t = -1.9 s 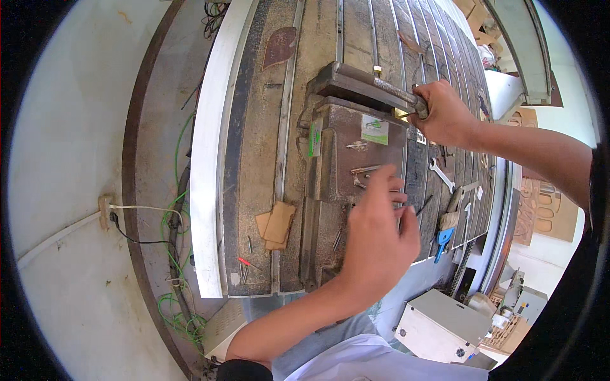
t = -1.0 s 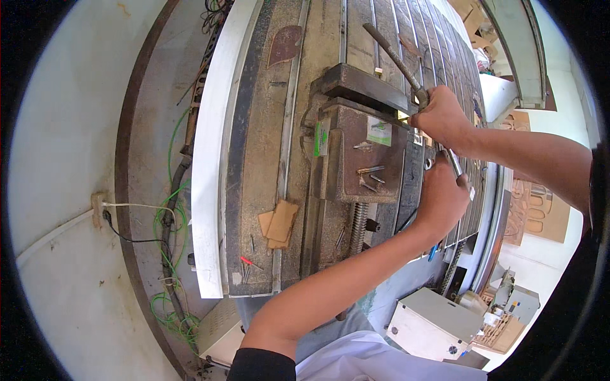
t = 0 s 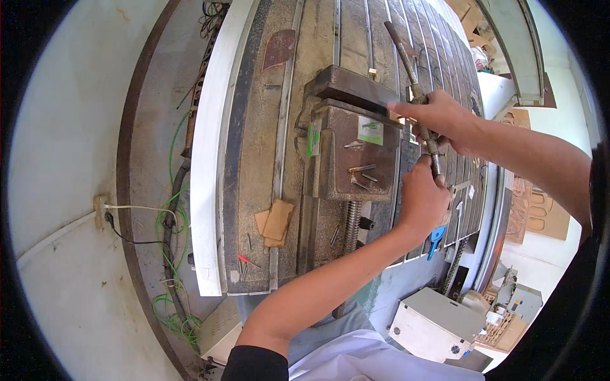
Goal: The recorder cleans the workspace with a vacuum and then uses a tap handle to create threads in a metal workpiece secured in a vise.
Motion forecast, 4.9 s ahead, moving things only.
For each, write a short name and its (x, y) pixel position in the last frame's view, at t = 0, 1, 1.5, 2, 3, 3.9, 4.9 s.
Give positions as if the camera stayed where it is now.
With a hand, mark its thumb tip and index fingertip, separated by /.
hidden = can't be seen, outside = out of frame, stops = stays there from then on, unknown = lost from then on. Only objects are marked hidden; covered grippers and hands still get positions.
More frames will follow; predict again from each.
metal tap wrench: (423, 114) (426, 114) (427, 114) (423, 120) (415, 109) (407, 100) (409, 99)
left hand: (441, 178)/(439, 175) (439, 184)/(436, 181) (429, 188)/(423, 183) (415, 192)/(401, 172) (408, 202)/(369, 162) (381, 58)/(370, 56) (371, 48)/(370, 48)
right hand: (407, 120)/(418, 116) (427, 124)/(425, 118) (424, 125)/(425, 118) (424, 132)/(419, 117) (412, 119)/(411, 113) (401, 117)/(410, 112) (444, 141)/(438, 140)

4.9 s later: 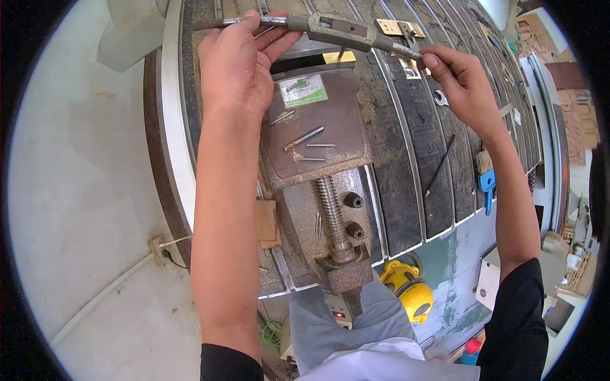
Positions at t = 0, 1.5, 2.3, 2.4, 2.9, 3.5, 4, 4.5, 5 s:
metal tap wrench: (340, 31) (342, 33) (342, 32) (343, 30) (323, 40) (328, 46) (331, 32) (340, 30) (343, 22)
left hand: (253, 14)/(261, 12) outside outside outside/(264, 8) (427, 76)/(380, 70) (427, 83)/(397, 69) (433, 69)/(420, 62) (429, 82)/(415, 72) (428, 85)/(415, 74)
right hand: (425, 57)/(422, 61) (415, 86)/(416, 91) (414, 89)/(419, 105) (417, 88)/(421, 104) (314, 12)/outside (335, 40)/(331, 28) (334, 25)/(319, 22) (292, 18)/outside outside

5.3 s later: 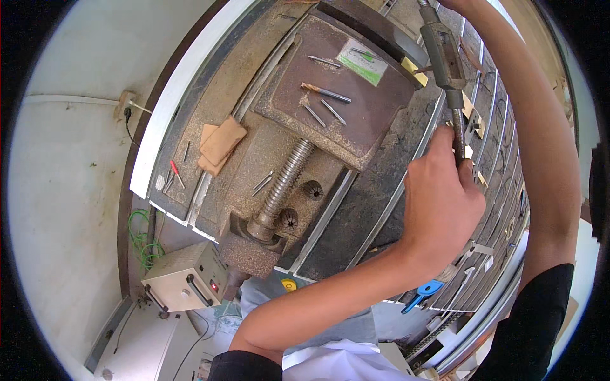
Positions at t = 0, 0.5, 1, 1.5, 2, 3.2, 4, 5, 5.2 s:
metal tap wrench: (443, 57) (446, 56) (449, 61) (449, 57) (442, 60) (444, 73) (442, 71) (438, 59) (436, 57)
left hand: (462, 164)/(458, 151) (467, 152)/(466, 161) (460, 155)/(458, 169) (452, 149)/(451, 162) (437, 146)/(435, 162) (425, 140)/(415, 161) (275, 79)/(262, 65) (325, 28)/(330, 38) (318, 5)/(327, 21)
right hand: outside outside outside outside outside (455, 76)/(439, 57) (443, 75)/(447, 65) (428, 73)/(442, 69) (431, 80)/(440, 73)

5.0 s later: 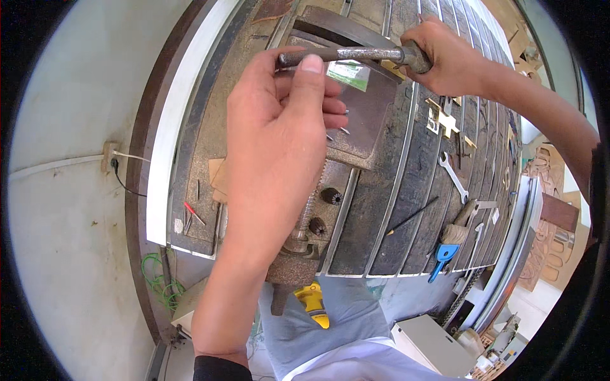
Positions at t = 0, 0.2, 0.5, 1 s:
left hand: (324, 56)/(321, 59) (309, 32)/(314, 42) (327, 6)/(332, 21) outside
right hand: (405, 65)/(417, 58) (409, 70)/(416, 62) (408, 70)/(418, 64) (410, 72)/(425, 70)

